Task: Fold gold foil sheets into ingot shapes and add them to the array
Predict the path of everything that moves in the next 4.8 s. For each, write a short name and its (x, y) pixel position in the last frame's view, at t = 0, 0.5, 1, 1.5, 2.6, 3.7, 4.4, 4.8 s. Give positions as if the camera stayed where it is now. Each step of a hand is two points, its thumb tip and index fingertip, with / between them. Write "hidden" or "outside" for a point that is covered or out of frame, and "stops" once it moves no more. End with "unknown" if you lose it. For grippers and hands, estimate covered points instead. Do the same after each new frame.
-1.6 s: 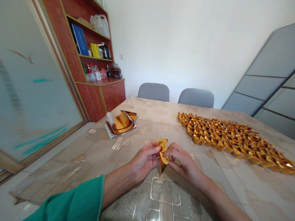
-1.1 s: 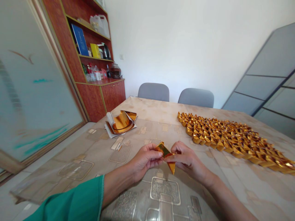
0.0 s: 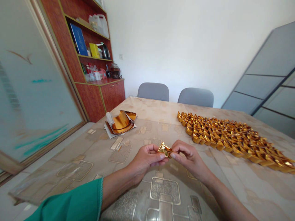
left hand: (168, 155)/(162, 153) (168, 153)/(162, 152) (168, 152)/(162, 153) (167, 153)/(161, 153) (163, 147)/(161, 150) (168, 152)/(162, 153) (166, 151)/(160, 151) (165, 151)/(159, 150)
right hand: (171, 153)/(174, 159) (168, 152)/(171, 155) (171, 149)/(174, 156) (166, 152)/(169, 159) (173, 152)/(172, 143) (167, 154)/(169, 159) (167, 155)/(171, 150) (168, 154)/(172, 157)

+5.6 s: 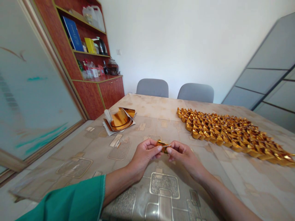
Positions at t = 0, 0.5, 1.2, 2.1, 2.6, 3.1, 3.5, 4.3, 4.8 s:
folded gold foil ingot: (163, 147) (164, 147) (163, 145) (161, 145) (165, 142) (165, 142) (166, 144) (170, 156) (171, 155)
left hand: (164, 147)/(158, 146) (165, 149)/(159, 148) (165, 149)/(162, 145) (163, 147)/(159, 143) (163, 145)/(160, 145) (163, 144)/(159, 145) (165, 146)/(160, 147) (170, 157)/(171, 159) (169, 157)/(170, 155)
right hand: (167, 148)/(171, 154) (168, 148)/(171, 156) (167, 148)/(172, 156) (167, 148)/(169, 154) (167, 145)/(171, 151) (165, 147)/(168, 153) (164, 149)/(170, 155) (172, 151)/(172, 160) (174, 150)/(170, 156)

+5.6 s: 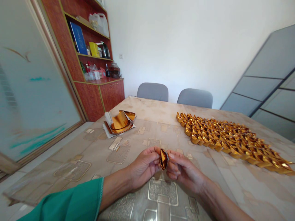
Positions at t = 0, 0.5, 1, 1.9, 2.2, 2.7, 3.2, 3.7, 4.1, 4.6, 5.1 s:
left hand: (164, 157)/(161, 155) (163, 160)/(163, 156) (162, 158)/(162, 154) (170, 162)/(162, 155) (168, 157)/(162, 153) (167, 158)/(164, 155) (168, 158)/(165, 155) (168, 160)/(165, 155) (163, 152)/(165, 150) (164, 162)/(167, 153) (166, 162)/(165, 155)
right hand: (170, 155)/(171, 162) (169, 155)/(168, 163) (169, 154)/(164, 158) (167, 154)/(168, 164) (166, 155)/(168, 162) (171, 154)/(170, 163) (170, 153)/(170, 162) (168, 155)/(170, 161) (171, 154)/(168, 158) (171, 156)/(168, 165) (169, 157)/(166, 163)

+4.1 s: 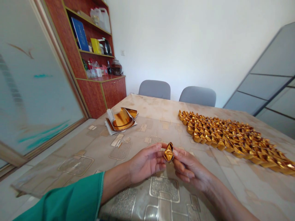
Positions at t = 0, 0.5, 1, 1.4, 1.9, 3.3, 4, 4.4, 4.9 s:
folded gold foil ingot: (169, 153) (170, 159) (167, 161) (164, 160) (165, 161) (169, 154) (167, 157) (164, 159) (169, 153)
left hand: (165, 150)/(167, 148) (166, 160)/(169, 151) (168, 160)/(167, 152) (169, 157)/(166, 154) (167, 165)/(167, 155) (166, 151)/(168, 144) (165, 153)/(166, 147) (167, 155)/(165, 151) (164, 151)/(166, 147)
right hand: (173, 151)/(170, 156) (173, 154)/(170, 163) (171, 155)/(168, 161) (170, 155)/(168, 162) (170, 156)/(168, 163) (174, 153)/(169, 154) (172, 155)/(167, 157) (170, 158)/(169, 161) (174, 154)/(170, 156)

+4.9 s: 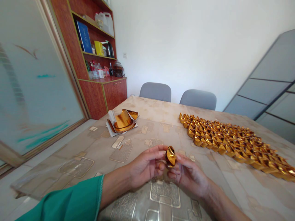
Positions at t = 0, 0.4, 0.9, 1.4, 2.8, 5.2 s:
folded gold foil ingot: (171, 157) (168, 149) (170, 152) (169, 152) (169, 153) hidden
left hand: (166, 154)/(167, 150) (164, 151)/(161, 144) (168, 154)/(167, 146) (168, 155)/(166, 148) (167, 159)/(168, 148) (130, 123)/(133, 121)
right hand: (175, 158)/(171, 159) (172, 157)/(172, 148) (170, 156)/(172, 150) (170, 158)/(166, 153) (172, 159)/(169, 156) (225, 142)/(222, 140)

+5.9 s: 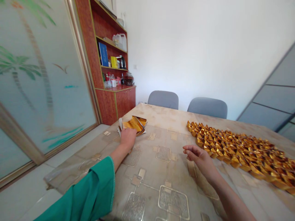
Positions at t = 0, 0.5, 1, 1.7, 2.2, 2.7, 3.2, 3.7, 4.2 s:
gold foil sheet with white back: (135, 125) (134, 125) (134, 125) (151, 124) (173, 152) (175, 165) (179, 175) (175, 174) (174, 167)
right hand: (185, 150)/(183, 149) (180, 156)/(177, 157) (179, 157)/(177, 158) (182, 149)/(177, 146) (181, 153)/(179, 152) (192, 172)/(183, 172) (191, 183)/(183, 184) (194, 184)/(185, 184) (186, 186)/(186, 193)

